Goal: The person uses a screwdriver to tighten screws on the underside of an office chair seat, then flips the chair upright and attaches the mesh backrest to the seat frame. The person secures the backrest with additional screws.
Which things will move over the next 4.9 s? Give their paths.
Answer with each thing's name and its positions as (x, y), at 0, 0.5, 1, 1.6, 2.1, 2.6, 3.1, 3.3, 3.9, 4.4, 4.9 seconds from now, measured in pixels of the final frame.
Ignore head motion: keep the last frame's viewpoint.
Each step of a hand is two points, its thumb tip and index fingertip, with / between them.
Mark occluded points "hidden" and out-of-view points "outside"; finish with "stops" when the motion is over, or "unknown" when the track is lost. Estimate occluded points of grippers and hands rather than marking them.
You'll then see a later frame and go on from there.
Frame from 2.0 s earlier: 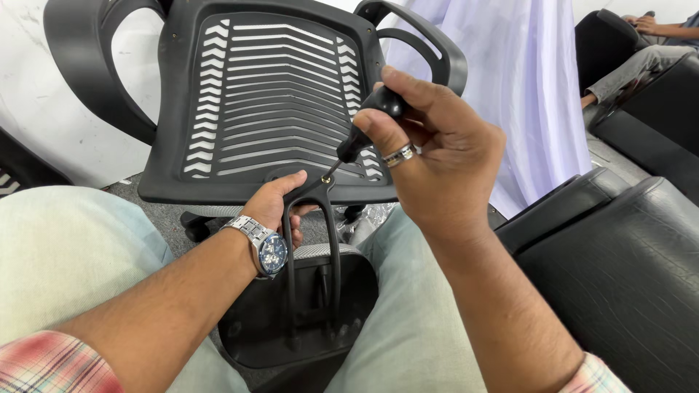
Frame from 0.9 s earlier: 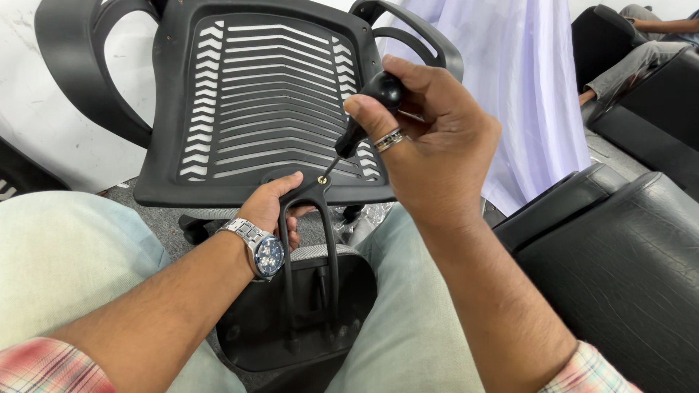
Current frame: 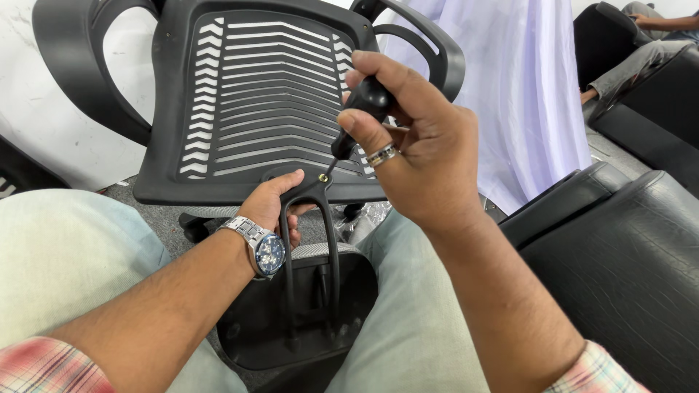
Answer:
right hand: (342, 113)/(356, 54) (344, 96)/(381, 62) (346, 105)/(381, 70) (384, 96)/(374, 71) (351, 96)/(371, 58) (332, 95)/(363, 75) (358, 96)/(365, 42) (361, 101)/(368, 43) (343, 109)/(358, 55) (346, 99)/(367, 53) (355, 91)/(378, 52)

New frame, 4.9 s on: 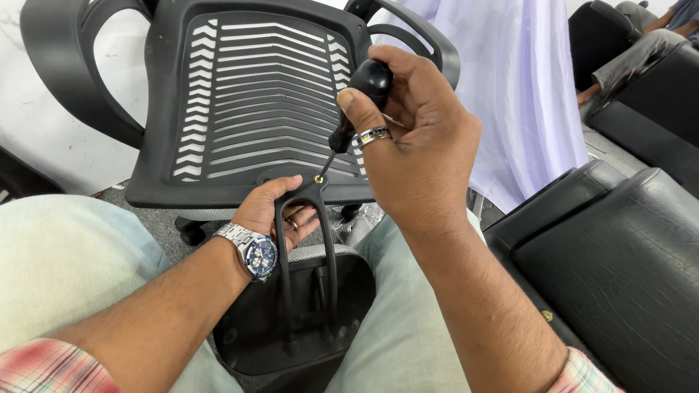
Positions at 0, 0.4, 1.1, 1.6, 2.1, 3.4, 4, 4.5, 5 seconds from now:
black-handled flathead screwdriver: (347, 123) (359, 122) (327, 127) (321, 130) (338, 124) (332, 123) (341, 120) (345, 122) (352, 123)
right hand: (347, 94)/(369, 54) (369, 92)/(386, 55) (313, 96)/(326, 57) (303, 109)/(316, 64) (331, 95)/(349, 61) (311, 87)/(341, 62) (350, 92)/(354, 39) (343, 91)/(361, 48) (339, 80)/(385, 66)

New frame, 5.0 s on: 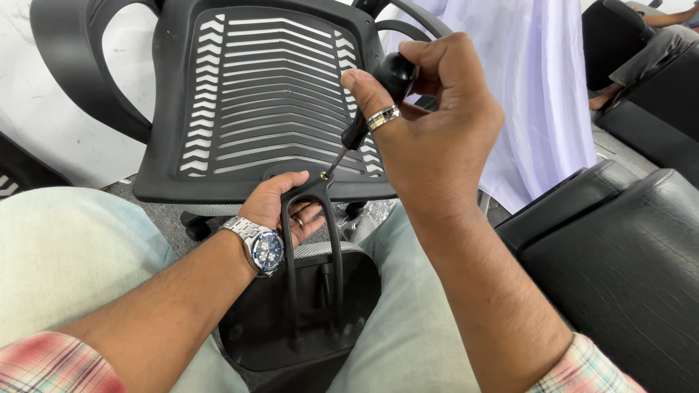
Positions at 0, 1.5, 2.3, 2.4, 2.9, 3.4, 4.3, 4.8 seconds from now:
left hand: (304, 175)/(307, 183) (308, 173)/(312, 183) (309, 174)/(312, 185) (314, 177)/(314, 193) (320, 180)/(317, 196) (312, 169)/(309, 191) (297, 164)/(310, 189) (294, 163)/(310, 191)
right hand: (351, 74)/(399, 60) (383, 92)/(406, 46) (378, 95)/(411, 67) (380, 94)/(413, 67) (371, 102)/(408, 69) (368, 105)/(405, 71) (369, 106)/(405, 71) (373, 110)/(409, 46)

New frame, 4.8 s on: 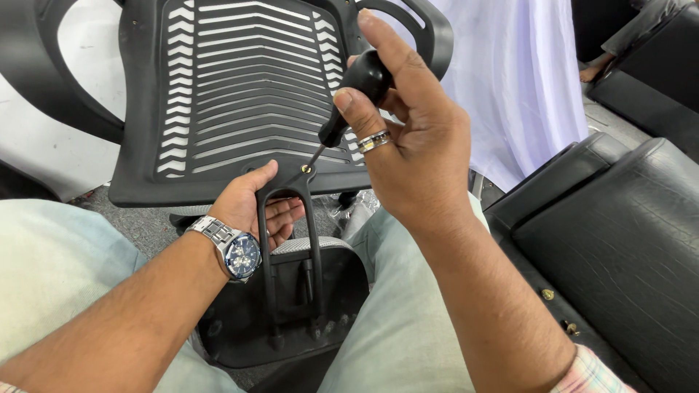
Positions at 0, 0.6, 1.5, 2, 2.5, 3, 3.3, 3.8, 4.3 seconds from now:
black-handled flathead screwdriver: (342, 112) (339, 112) (340, 112) (326, 113) (324, 112) (321, 114) (325, 115) (330, 129) (323, 121)
left hand: (273, 161)/(292, 189) (254, 161)/(270, 173) (256, 162)/(271, 175) (258, 168)/(275, 180) (254, 174)/(270, 181) (265, 180)/(268, 187) stops
right hand: (340, 101)/(372, 28) (336, 92)/(359, 25) (341, 91)/(364, 31) (312, 89)/(332, 25) (308, 90)/(326, 29) (306, 91)/(322, 30) (317, 100)/(332, 36) (301, 108)/(352, 77) (329, 99)/(333, 26)

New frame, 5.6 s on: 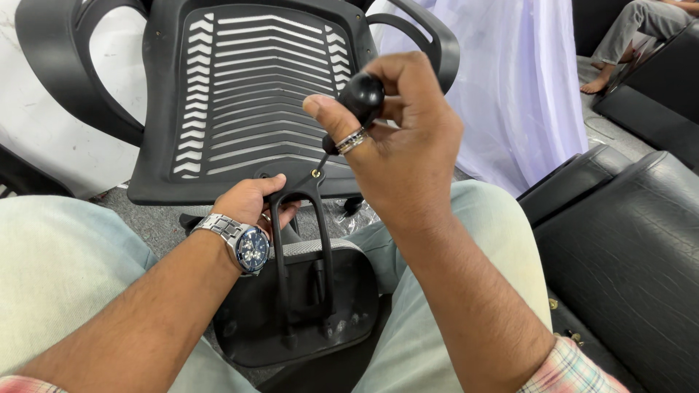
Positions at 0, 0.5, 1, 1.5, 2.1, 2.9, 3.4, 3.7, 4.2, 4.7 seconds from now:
black-handled flathead screwdriver: (342, 127) (336, 120) (337, 115) (337, 116) (336, 117) (334, 117) (411, 186) (454, 226) (497, 281) (554, 315)
black headrest with forked bracket: (297, 285) (296, 285) (296, 285) (295, 288) (296, 289) (294, 287) (302, 278) (300, 261) stops
left hand: (281, 176)/(285, 182) (279, 175)/(284, 182) (279, 175)/(284, 182) (280, 178)/(285, 186) (279, 180)/(286, 187) (275, 181)/(278, 191) (268, 181)/(265, 188) (378, 194)/(370, 166) (538, 267)/(539, 273) (591, 312)/(574, 311)
right hand: (311, 97)/(361, 85) (335, 106)/(349, 33) (320, 93)/(341, 40) (321, 95)/(340, 40) (314, 96)/(333, 50) (307, 100)/(332, 58) (501, 167)/(485, 173) (542, 250)/(508, 245) (582, 324)/(550, 331) (546, 332)/(547, 324)

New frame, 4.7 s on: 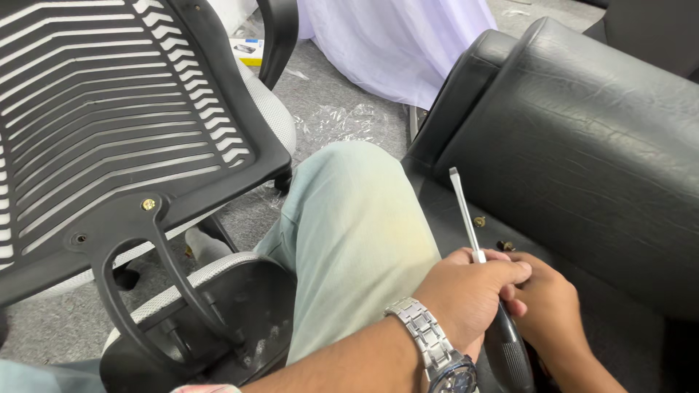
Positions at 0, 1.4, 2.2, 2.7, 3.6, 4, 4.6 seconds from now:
black-handled flathead screwdriver: (487, 278) (484, 278) (486, 280) (436, 275) (68, 302) (85, 297) (89, 301)
black headrest with forked bracket: (191, 311) (191, 311) (191, 311) (191, 311) (198, 346) (210, 340) (205, 343)
brass screw: hidden hidden (506, 256) (489, 242) (252, 238) (99, 235) (111, 238)
left hand: (522, 265)/(508, 265) (514, 258)/(507, 267) (513, 262)/(510, 274) (460, 252)/(467, 258) (60, 258)/(94, 266) (90, 267)/(120, 269) (92, 257)/(110, 279)
right hand: (500, 278)/(502, 267) (537, 253)/(524, 247) (527, 255)/(505, 265) (510, 246)/(497, 245) (146, 235)/(144, 226) (88, 238)/(85, 237) (99, 242)/(97, 240)

